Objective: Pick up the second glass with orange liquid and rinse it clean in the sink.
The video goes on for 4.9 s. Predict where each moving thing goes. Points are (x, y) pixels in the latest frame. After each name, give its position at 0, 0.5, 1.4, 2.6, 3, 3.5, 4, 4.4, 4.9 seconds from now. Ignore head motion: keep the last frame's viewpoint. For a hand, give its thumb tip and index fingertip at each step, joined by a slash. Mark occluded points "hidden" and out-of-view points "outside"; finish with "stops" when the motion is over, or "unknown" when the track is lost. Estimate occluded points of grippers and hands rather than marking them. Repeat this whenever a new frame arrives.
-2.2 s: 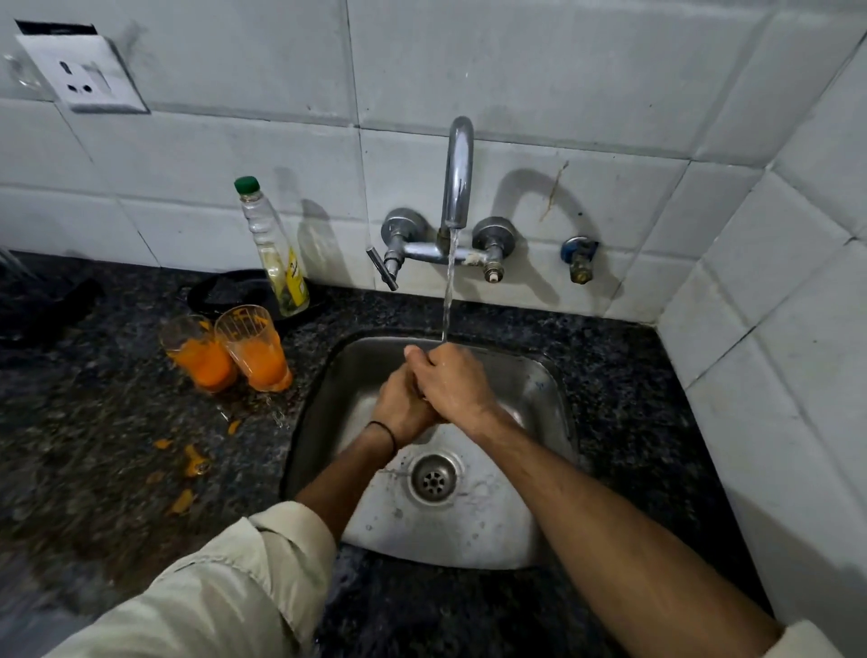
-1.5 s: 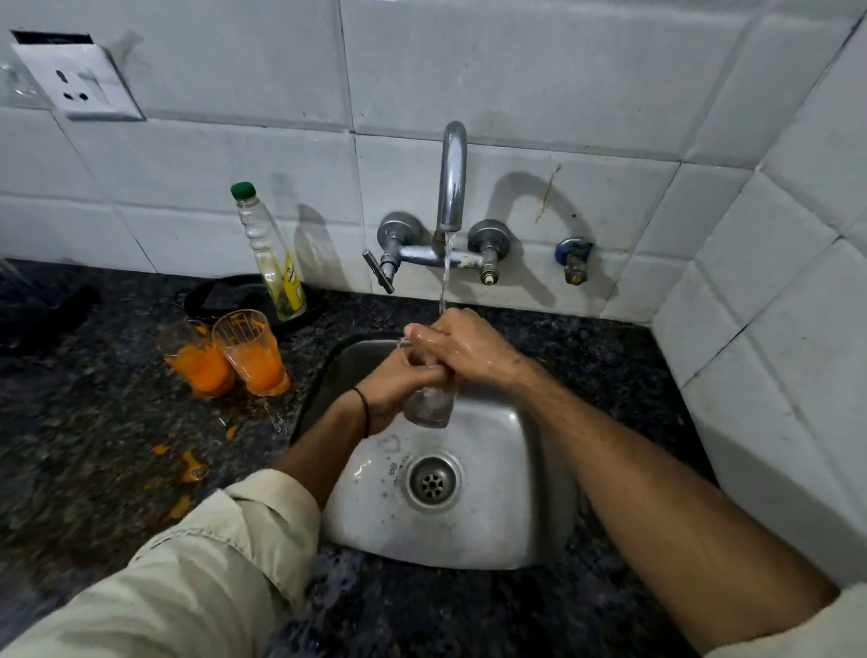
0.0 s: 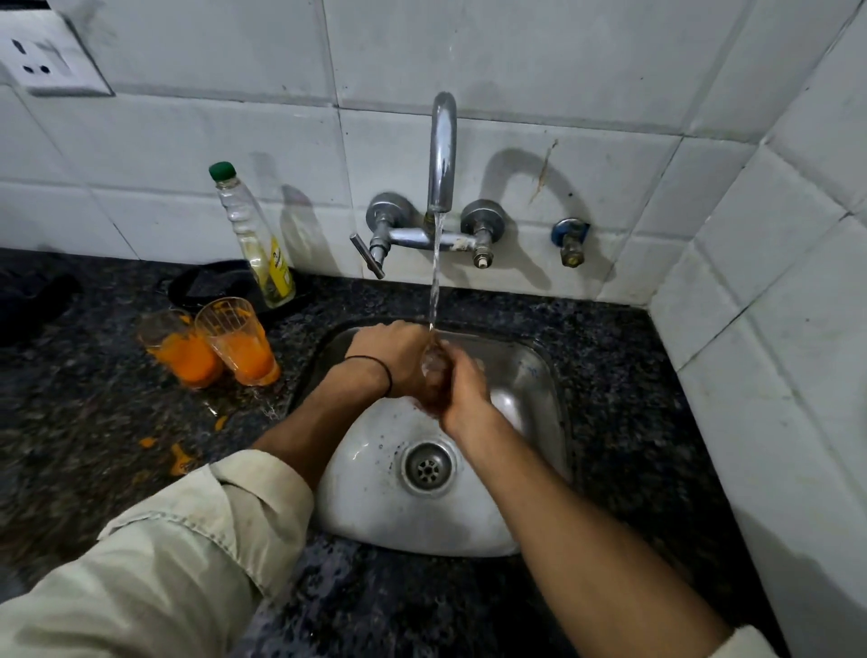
clear drinking glass: (433, 369) (398, 438) hidden (427, 357) (437, 371) (418, 416) (437, 360) (429, 349) (414, 385)
metal tap lever handle: (367, 255) (367, 255) (367, 255) (367, 255) (367, 255) (367, 255) (367, 255) (380, 243) (374, 256)
left hand: (443, 384)/(433, 345) (427, 443)/(416, 418) (436, 336)/(424, 331) (441, 395)/(440, 353) (443, 387)/(438, 340) (424, 419)/(404, 402) (391, 287)/(382, 292) (377, 256)/(375, 262) (433, 417)/(415, 364)
right hand: (435, 346)/(419, 355) (404, 383)/(401, 400) (405, 302)/(418, 336) (446, 381)/(430, 378) (439, 359)/(416, 355) (402, 381)/(397, 400) (404, 336)/(426, 357) (405, 319)/(442, 348) (434, 377)/(421, 386)

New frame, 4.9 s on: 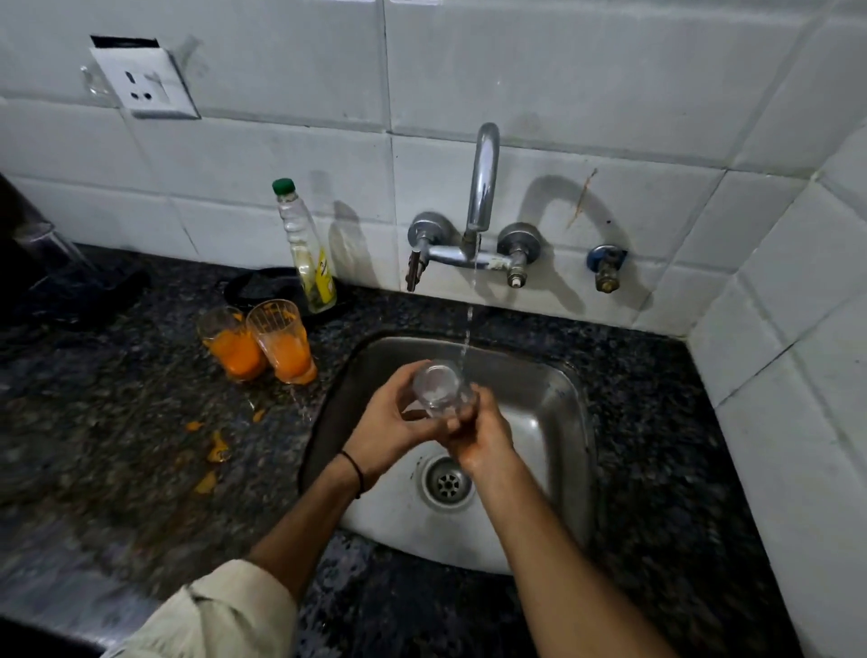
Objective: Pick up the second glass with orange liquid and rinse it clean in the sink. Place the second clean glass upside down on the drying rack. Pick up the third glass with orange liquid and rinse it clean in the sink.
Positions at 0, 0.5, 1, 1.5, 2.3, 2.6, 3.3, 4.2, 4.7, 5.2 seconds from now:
clear drinking glass: (442, 391) (444, 428) (357, 391) (109, 289) outside (10, 270) (10, 274) (10, 274) (10, 274) hidden
ribbed drinking glass: (283, 342) (283, 342) (283, 342) (283, 342) (283, 342) (283, 342) (283, 342) (283, 342) (285, 341) (405, 346)
left hand: (457, 424)/(444, 372) (461, 446)/(455, 398) (348, 391)/(335, 341) (41, 349)/(53, 344) outside outside outside (245, 418)/(257, 397) (248, 425)/(260, 395) (351, 327)/(350, 325)
right hand: (461, 388)/(448, 395) (455, 463)/(445, 429) (328, 424)/(354, 373) (74, 320)/(116, 308) outside/(3, 264) outside/(36, 277) outside/(16, 298) (249, 360)/(277, 319) (252, 345)/(280, 349) (375, 348)/(398, 355)

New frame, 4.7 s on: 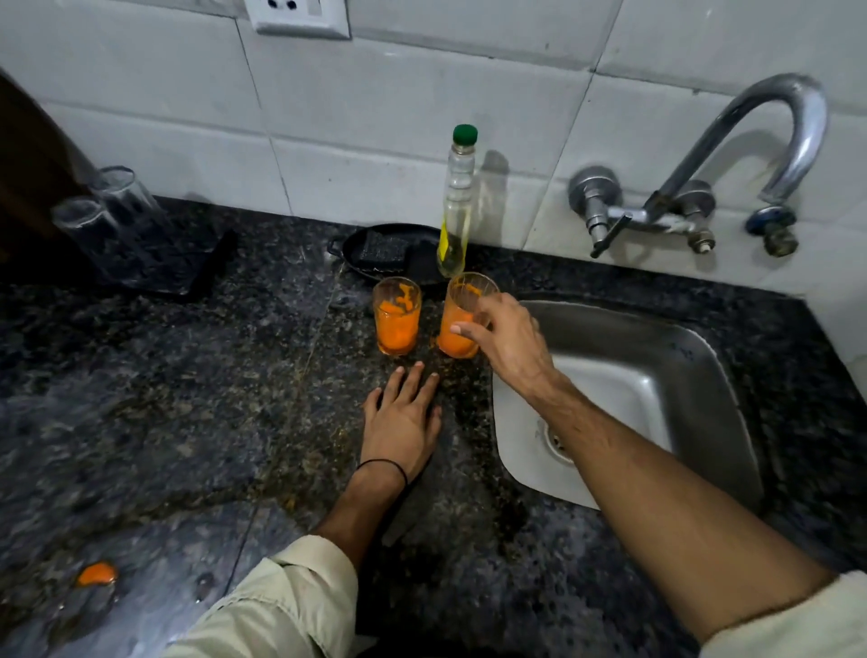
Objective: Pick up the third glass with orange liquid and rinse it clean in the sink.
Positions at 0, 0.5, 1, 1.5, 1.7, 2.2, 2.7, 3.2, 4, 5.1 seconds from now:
ribbed drinking glass: (466, 316) (617, 322) (659, 332) (652, 348) (666, 311) (661, 332) (656, 351) (651, 371) hidden (655, 345)
left hand: (436, 405)/(432, 372) (560, 303)/(542, 299) (612, 227)/(592, 261) (712, 370)/(680, 340) (681, 331)/(660, 320) (695, 332)/(667, 310) (707, 340)/(676, 315) (698, 362)/(670, 334) (691, 354)/(678, 336) (681, 383)/(686, 330)
right hand: (452, 324)/(474, 326) (607, 328)/(630, 334) (668, 344)/(671, 327) (689, 313)/(676, 324) (668, 290)/(680, 324) (667, 287)/(675, 323) (665, 291)/(670, 324) (653, 301)/(663, 333) (664, 307)/(674, 341) (698, 371)/(662, 359)

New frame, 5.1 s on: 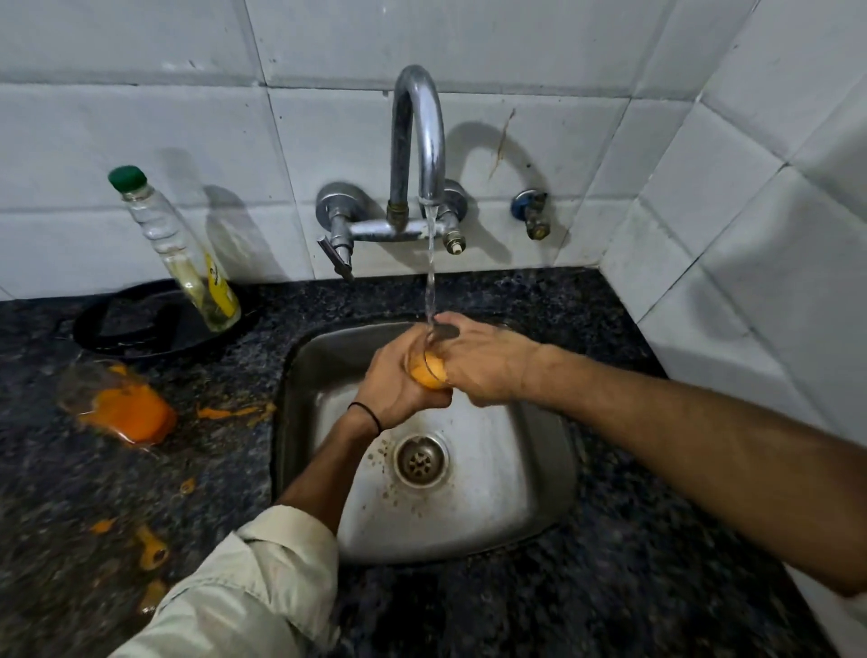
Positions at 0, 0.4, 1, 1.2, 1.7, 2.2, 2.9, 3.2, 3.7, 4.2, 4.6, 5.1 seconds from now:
ribbed drinking glass: (431, 360) (416, 370) (404, 432) (382, 448) hidden hidden (425, 391) (424, 410) (409, 354) (405, 351) (419, 402) (422, 407)
left hand: (449, 399)/(446, 339) (434, 404)/(431, 354) (402, 438)/(382, 403) (431, 450)/(416, 431) (437, 356)/(429, 364) (449, 351)/(424, 326) (458, 375)/(451, 356) (457, 404)/(455, 372) (430, 389)/(428, 337) (432, 377)/(420, 332) (448, 378)/(437, 351) (455, 387)/(437, 360)
right hand: (463, 381)/(430, 376) (463, 390)/(423, 390) (404, 376)/(386, 397) (397, 389)/(400, 408) (398, 333)/(420, 364) (394, 301)/(426, 342) (397, 316)/(422, 353) (396, 341)/(423, 379) (459, 385)/(410, 375) (454, 390)/(418, 379) (381, 330)/(415, 370) (385, 341)/(416, 374)

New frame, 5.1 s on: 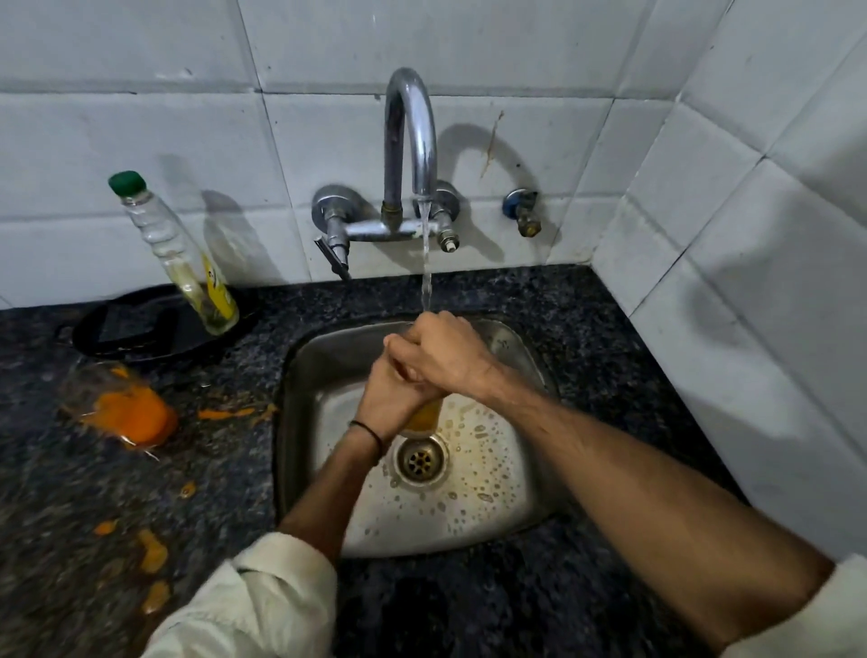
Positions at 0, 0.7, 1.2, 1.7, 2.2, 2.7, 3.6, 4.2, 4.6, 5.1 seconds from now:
ribbed drinking glass: (421, 400) (411, 410) (412, 412) (393, 417) (408, 435) (419, 403) (420, 389) (423, 362) (425, 345) (428, 324)
left hand: (453, 380)/(435, 354) (438, 390)/(429, 372) (444, 392)/(438, 377) (423, 402)/(403, 395) (425, 431)/(436, 417) (451, 400)/(456, 370) (450, 385)/(457, 366) (444, 337)/(427, 333) (439, 342)/(422, 333) (436, 349)/(425, 323)
right hand: (383, 336)/(414, 367) (387, 338)/(399, 372) (391, 355)/(412, 393) (408, 376)/(389, 389) (383, 370)/(408, 398) (390, 339)/(421, 368) (392, 330)/(421, 366) (388, 301)/(415, 335) (388, 306)/(412, 334) (406, 357)/(390, 367)

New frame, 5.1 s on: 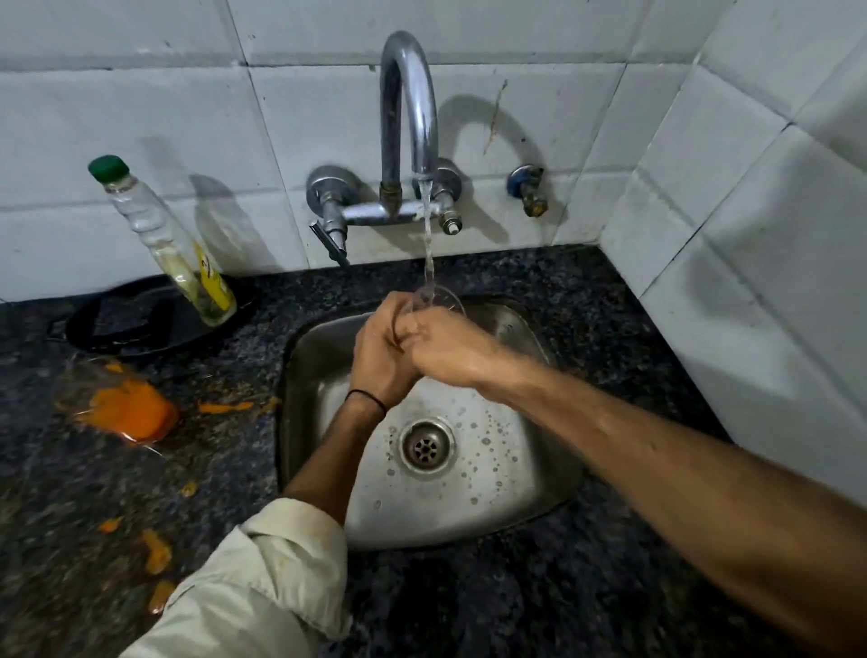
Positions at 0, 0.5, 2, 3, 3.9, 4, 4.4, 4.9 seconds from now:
ribbed drinking glass: (431, 312) (435, 333) (417, 415) (416, 363) (420, 372) (418, 354) (418, 344) hidden
left hand: (440, 337)/(428, 311) (435, 350)/(435, 325) (439, 428)/(444, 404) (451, 355)/(445, 339) (453, 361)/(437, 343) (453, 341)/(431, 334) (443, 340)/(420, 322) (447, 341)/(437, 337)
right hand: (409, 347)/(393, 357) (406, 363)/(392, 360) (382, 366)/(412, 393) (384, 305)/(410, 338) (395, 310)/(416, 346) (391, 306)/(414, 338) (387, 289)/(418, 328) (387, 309)/(407, 337)

